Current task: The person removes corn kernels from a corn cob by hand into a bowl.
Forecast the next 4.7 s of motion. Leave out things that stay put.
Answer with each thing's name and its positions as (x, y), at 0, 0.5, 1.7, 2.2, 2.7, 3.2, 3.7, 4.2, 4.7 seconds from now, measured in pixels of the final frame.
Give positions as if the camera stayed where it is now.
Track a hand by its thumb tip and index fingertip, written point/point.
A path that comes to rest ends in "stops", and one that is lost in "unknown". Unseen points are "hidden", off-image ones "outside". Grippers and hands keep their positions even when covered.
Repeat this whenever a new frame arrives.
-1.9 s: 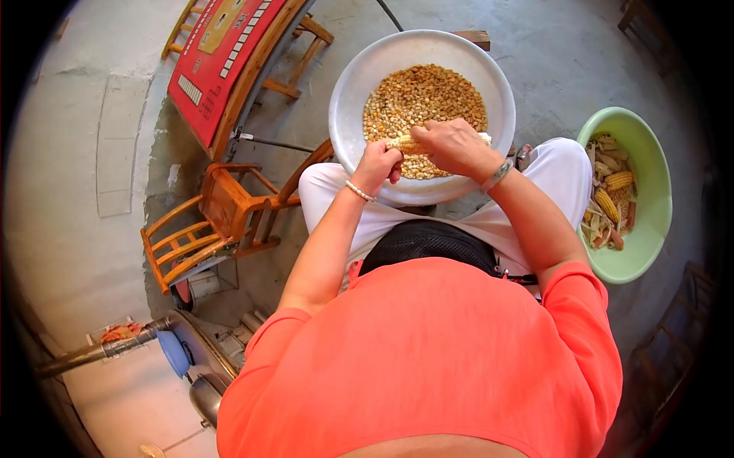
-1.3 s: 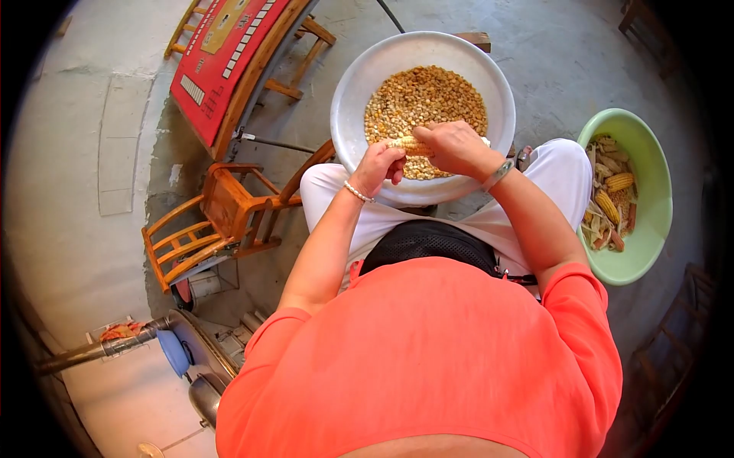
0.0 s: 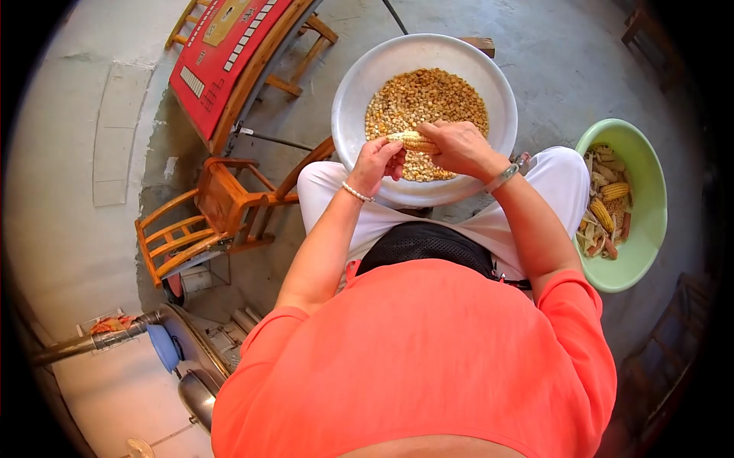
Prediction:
left hand: (397, 142)/(401, 150) (399, 148)/(400, 156) (402, 143)/(404, 154) (403, 147)/(405, 159) (405, 150)/(405, 158) (403, 155)/(402, 163) (411, 152)/(408, 159) stops
right hand: (437, 150)/(426, 134) (436, 146)/(429, 139) (440, 143)/(436, 138) (439, 142)/(436, 138) (438, 142)/(435, 138) (433, 143)/(432, 140) (441, 152)/(428, 136) (444, 148)/(440, 144) (441, 148)/(437, 143)

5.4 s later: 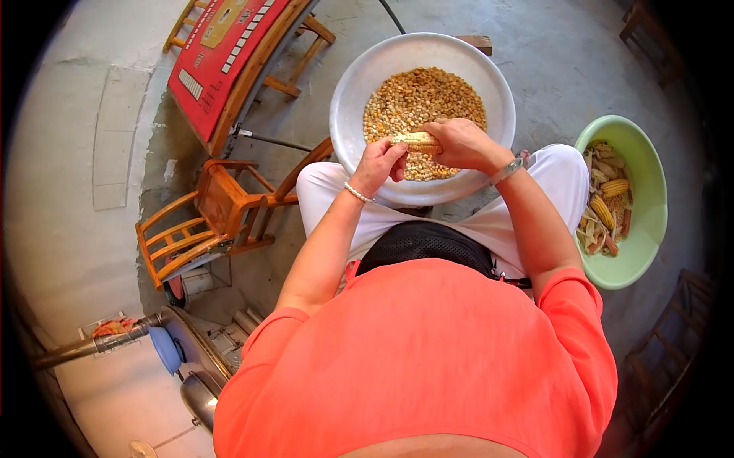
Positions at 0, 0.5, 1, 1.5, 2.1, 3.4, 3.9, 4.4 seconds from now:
left hand: (403, 144)/(404, 154) (403, 146)/(404, 155) (403, 157)/(402, 159) (399, 144)/(403, 151) (402, 145)/(403, 151) (407, 152)/(408, 157) (410, 156)/(409, 153) (410, 159)/(409, 158)
right hand: (437, 154)/(428, 136) (446, 144)/(442, 134) (441, 142)/(438, 139) (443, 146)/(440, 137) (443, 147)/(438, 137) (445, 141)/(442, 139) (447, 147)/(444, 143) (445, 150)/(443, 146)

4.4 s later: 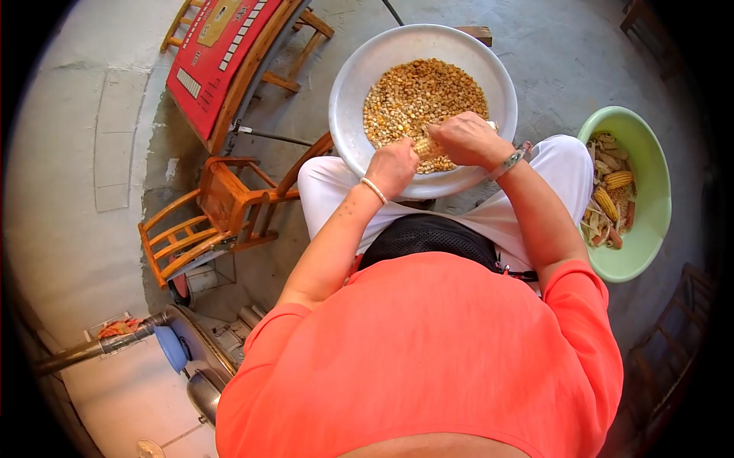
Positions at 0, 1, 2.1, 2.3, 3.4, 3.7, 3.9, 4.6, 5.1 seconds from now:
partly shelled corn cob: (428, 148) (423, 146) (421, 119) (424, 124) (412, 120) (412, 135) (411, 139) (415, 143) (414, 145)
left hand: (411, 151)/(410, 151) (404, 140)/(406, 143) (464, 176)/(476, 158) (458, 396)/(499, 371) (399, 136)/(396, 131) (398, 136)/(398, 133) (395, 142)/(397, 142) (399, 143)/(399, 138) (400, 144)/(403, 140)
right hand: (446, 142)/(444, 138) (441, 141)/(441, 140) (445, 126)/(444, 121) (443, 129)/(443, 120) (412, 139)/(414, 121) (415, 163)/(412, 136) (420, 161)/(413, 135) (432, 151)/(429, 140) (434, 152)/(429, 140)

